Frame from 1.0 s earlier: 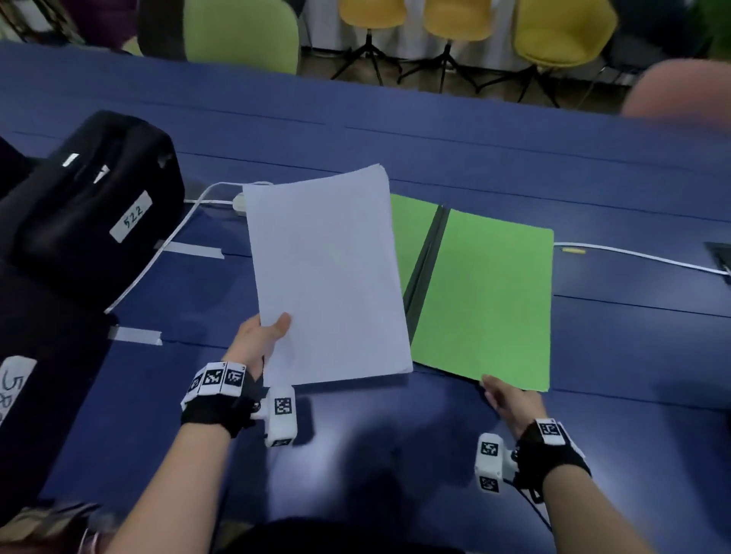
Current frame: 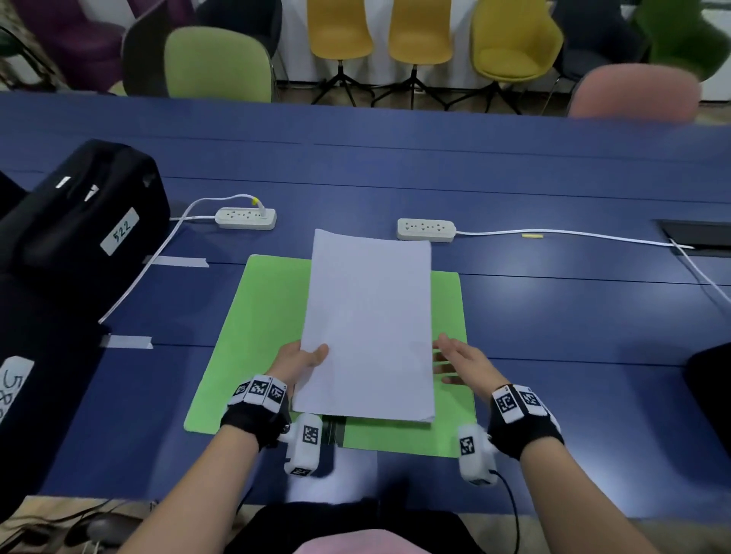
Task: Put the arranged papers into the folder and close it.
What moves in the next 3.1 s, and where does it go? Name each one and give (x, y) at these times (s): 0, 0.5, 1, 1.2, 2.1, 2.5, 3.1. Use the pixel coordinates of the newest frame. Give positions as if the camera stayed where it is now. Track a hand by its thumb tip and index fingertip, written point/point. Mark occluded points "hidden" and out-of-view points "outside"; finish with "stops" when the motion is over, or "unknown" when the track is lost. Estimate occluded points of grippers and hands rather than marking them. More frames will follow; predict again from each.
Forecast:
stack of white papers: (368, 326) (388, 317) (410, 340) (405, 340) (405, 349) hidden hidden
green folder with black spine: (286, 331) (286, 331) (286, 331) (296, 314) (301, 342) (400, 352) (414, 354)
left hand: (326, 347)/(323, 343) (338, 328)/(338, 340) (257, 360)/(213, 347) (259, 371)/(217, 342) (297, 328)/(299, 307) (334, 376)/(336, 386) (363, 389)/(350, 367)
right hand: (437, 338)/(432, 348) (421, 321)/(422, 306) (443, 343)/(444, 333) (436, 340)/(440, 331) (400, 290)/(409, 303) (446, 321)/(456, 322) (472, 383)/(477, 384)

